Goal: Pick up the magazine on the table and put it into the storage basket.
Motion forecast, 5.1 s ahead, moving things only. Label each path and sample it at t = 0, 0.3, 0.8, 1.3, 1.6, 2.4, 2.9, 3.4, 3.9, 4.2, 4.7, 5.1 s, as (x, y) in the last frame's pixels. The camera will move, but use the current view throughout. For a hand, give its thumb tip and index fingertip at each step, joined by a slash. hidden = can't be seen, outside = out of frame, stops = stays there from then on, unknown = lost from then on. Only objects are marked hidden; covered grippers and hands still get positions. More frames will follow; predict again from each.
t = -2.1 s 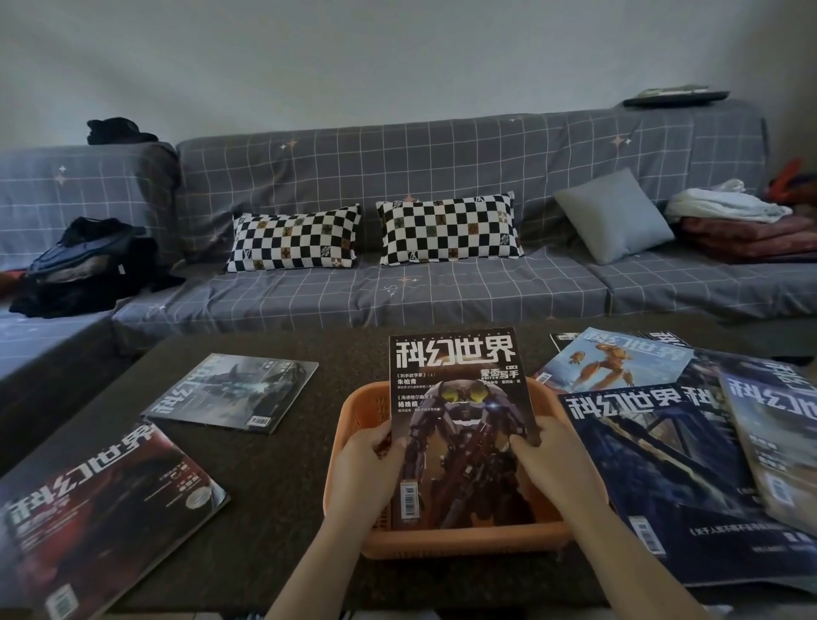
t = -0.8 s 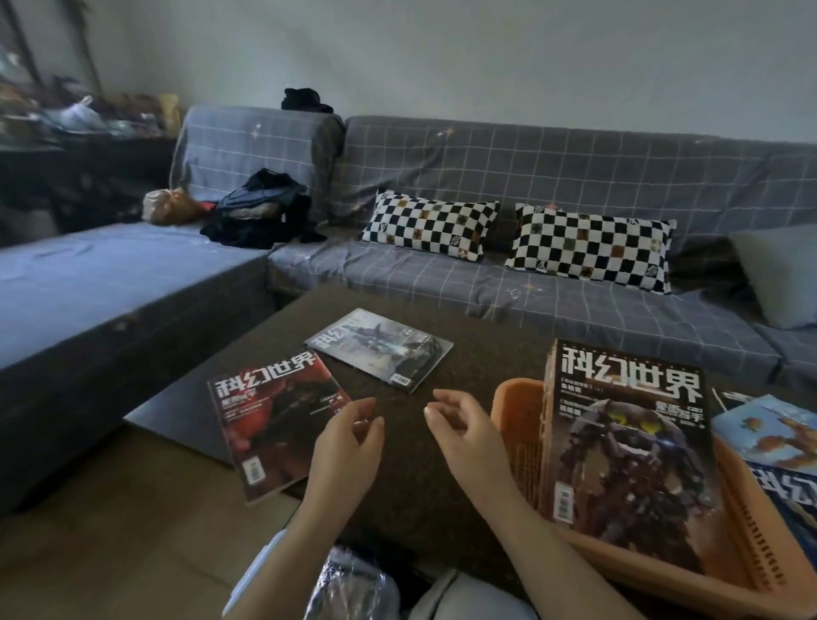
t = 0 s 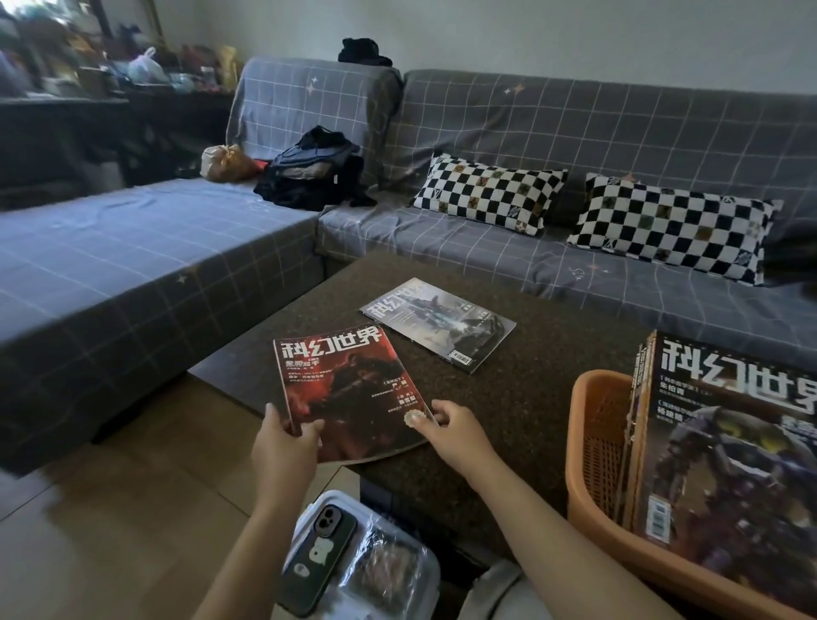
red-cover magazine: (350, 392) (364, 407) (455, 365) (686, 386) (780, 448) (752, 474) (743, 472) (744, 471) (750, 456) stops
left hand: (321, 419)/(311, 414) (334, 442)/(317, 415) (398, 421)/(384, 375) (619, 418)/(601, 371) (701, 445)/(685, 416) (657, 451)/(662, 440) (667, 454)/(672, 448) (673, 458)/(665, 442) (588, 368)/(566, 340) (499, 338)/(480, 319) (458, 335)/(427, 322) (448, 337)/(421, 335)
right hand: (411, 412)/(432, 400) (425, 438)/(443, 437) (511, 403)/(518, 387) (755, 441)/(771, 416) outside outside outside (816, 512)/outside (683, 393)/(693, 357) (554, 330)/(554, 309) (480, 325)/(493, 313) (491, 336)/(506, 341)

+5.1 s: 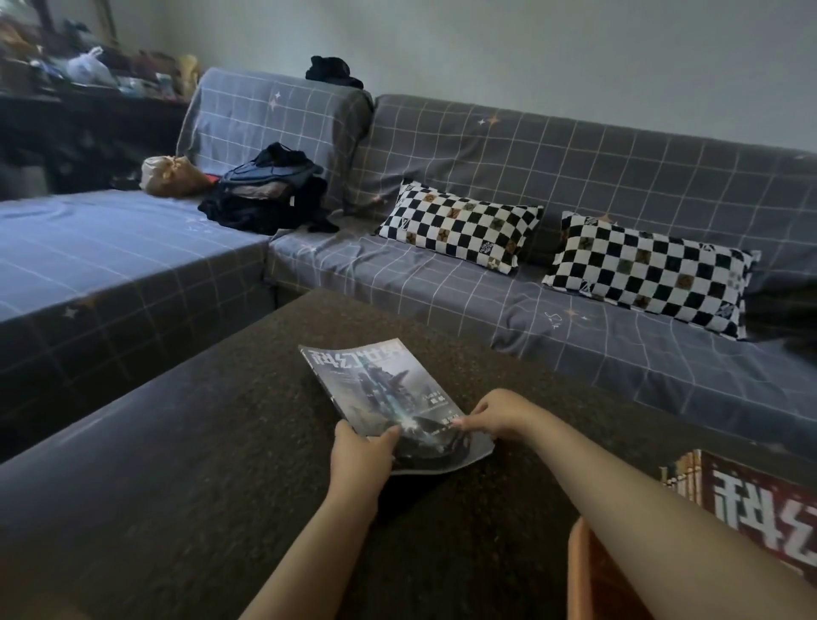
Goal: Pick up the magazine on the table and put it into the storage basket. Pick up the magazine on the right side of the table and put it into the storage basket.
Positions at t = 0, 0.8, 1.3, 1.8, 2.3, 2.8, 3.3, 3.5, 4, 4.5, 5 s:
gray magazine with spaceship cover: (389, 404) (548, 473) outside outside outside outside outside outside stops
left hand: (390, 426)/(356, 417) (436, 569)/(430, 488) outside outside outside outside outside outside outside outside outside
right hand: (451, 419)/(472, 423) (662, 559)/(646, 480) outside outside outside outside outside outside outside outside outside

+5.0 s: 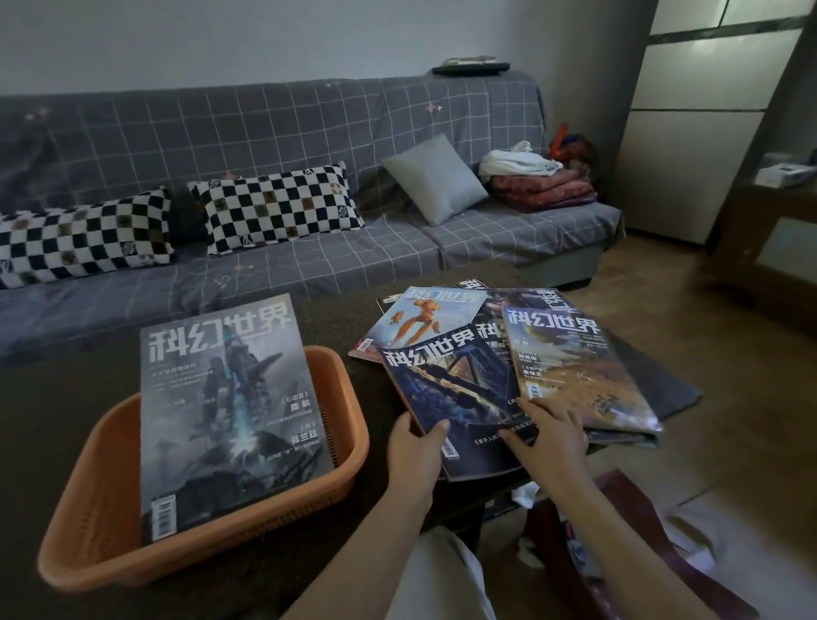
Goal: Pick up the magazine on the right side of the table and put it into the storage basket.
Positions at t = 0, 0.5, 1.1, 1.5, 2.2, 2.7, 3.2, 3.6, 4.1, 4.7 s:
dark blue magazine: (462, 400) (420, 370) (241, 382) (228, 406) stops
orange and purple desert-cover magazine: (573, 366) (573, 366) (573, 366) (573, 366) (573, 366) (573, 366) (573, 366) (573, 366) (570, 367) (442, 324)
left hand: (447, 425)/(428, 407) (386, 399)/(375, 367) (175, 425)/(165, 392) (175, 457)/(141, 414) (169, 455)/(151, 421) (227, 421)/(217, 386) (451, 383)/(456, 368) (523, 396)/(522, 384) (533, 393)/(533, 391) (372, 391)/(376, 380)
right hand: (499, 427)/(518, 396) (458, 417)/(478, 389) (304, 390)/(319, 373) (284, 414)/(294, 384) (292, 411)/(307, 391) (317, 397)/(335, 365) (504, 392)/(509, 372) (577, 403)/(597, 391) (583, 414)/(614, 401) (485, 375)/(507, 356)

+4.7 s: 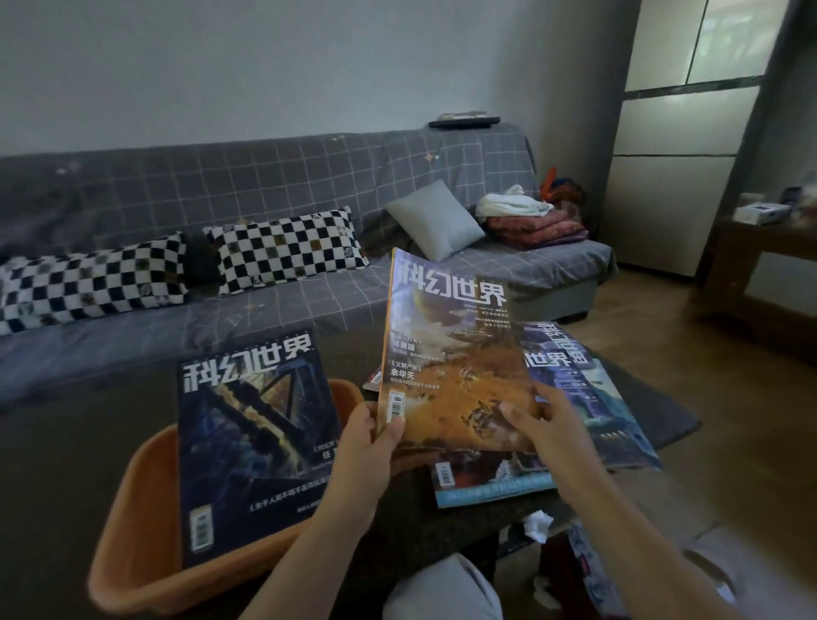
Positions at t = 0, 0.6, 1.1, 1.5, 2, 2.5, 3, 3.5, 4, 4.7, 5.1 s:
orange and purple desert-cover magazine: (453, 355) (299, 384) (278, 430) (273, 436) (273, 433) (271, 432) (247, 415) stops
light blue magazine with orange robot: (373, 381) (373, 381) (373, 381) (373, 381) (373, 381) (373, 381) (373, 381) (443, 341) (443, 349) (432, 324) (301, 362)
left hand: (392, 418)/(396, 408) (220, 459)/(212, 422) (194, 472)/(175, 447) (181, 476)/(169, 456) (189, 469)/(189, 457) (215, 464)/(189, 453) (304, 398)/(292, 369) (416, 345)/(404, 336) (409, 352)/(383, 353) (376, 315)/(370, 318) (237, 358)/(235, 359)
right hand: (496, 401)/(514, 384) (348, 404)/(355, 370) (323, 431)/(334, 395) (321, 436)/(324, 410) (308, 436)/(318, 419) (305, 439)/(312, 428) (376, 381)/(381, 368) (464, 362)/(471, 357) (454, 361)/(464, 368) (479, 339)/(483, 330) (373, 357)/(377, 346)

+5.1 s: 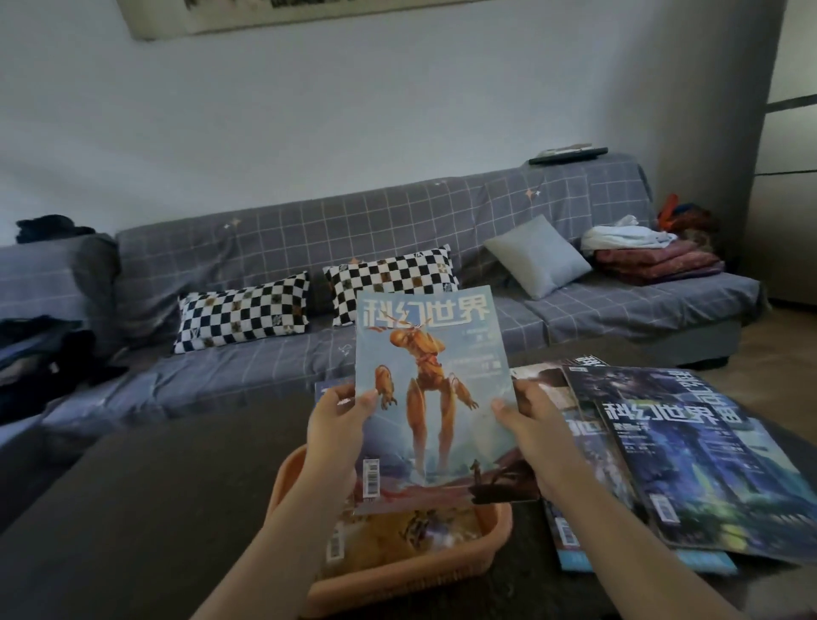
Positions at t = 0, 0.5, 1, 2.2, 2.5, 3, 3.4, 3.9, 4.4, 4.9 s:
light blue magazine with orange robot: (437, 399) (390, 459) (390, 463) (381, 459) (381, 459) (381, 459) (381, 459) (381, 459) (381, 459) hidden
purple and green forest-cover magazine: (702, 473) (702, 473) (702, 473) (702, 473) (702, 473) (687, 468) (693, 455) (574, 411) (425, 412) (391, 457)
left hand: (373, 389)/(370, 390) (335, 460)/(328, 452) (328, 470)/(324, 455) (438, 440)/(429, 409) (562, 448)/(553, 422) (655, 482)/(637, 476) (672, 491)/(644, 463) (518, 468)/(526, 452) (373, 473)/(370, 446) (340, 501)/(316, 472)
right hand: (495, 397)/(498, 387) (436, 446)/(441, 416) (437, 463)/(438, 438) (496, 441)/(498, 414) (615, 461)/(614, 442) (710, 508)/(722, 487) (708, 512)/(714, 488) (629, 456)/(646, 432) (479, 437)/(492, 406) (442, 467)/(448, 426)

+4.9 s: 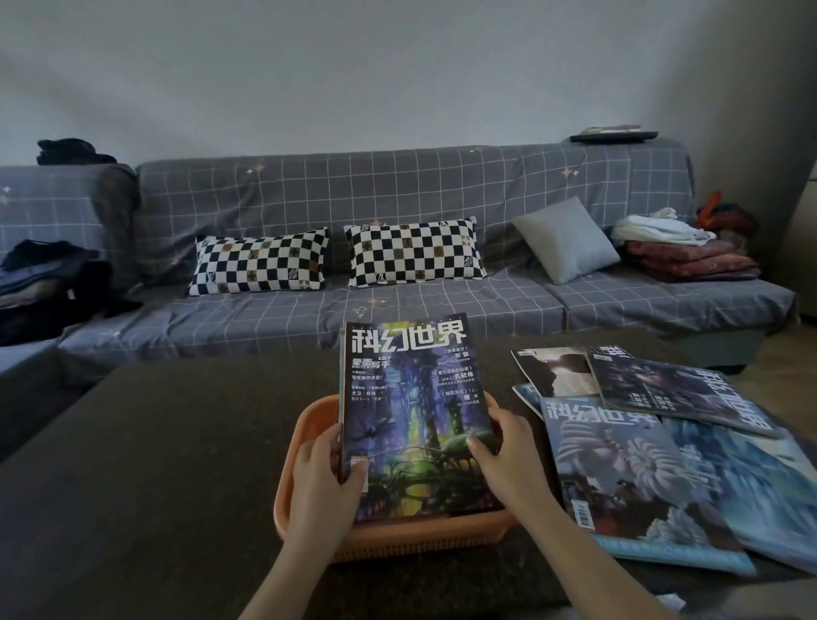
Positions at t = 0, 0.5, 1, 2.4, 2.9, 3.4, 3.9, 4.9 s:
purple and green forest-cover magazine: (416, 419) (413, 427) (414, 427) (396, 398) stops
stack of magazines: (416, 419) (413, 426) (414, 427) (393, 381) stops
left hand: (364, 456)/(340, 424) (360, 429)/(352, 411) (375, 414)/(376, 423) (362, 390)/(338, 362) (372, 390)/(337, 358) (370, 387)/(342, 365) (346, 422)/(319, 416) (601, 455)/(600, 451)
right hand: (468, 436)/(478, 396) (454, 418)/(452, 396) (441, 397)/(449, 388) (425, 380)/(428, 358) (417, 387)/(422, 372) (414, 383)/(426, 364) (434, 424)/(455, 384) (649, 491)/(649, 477)

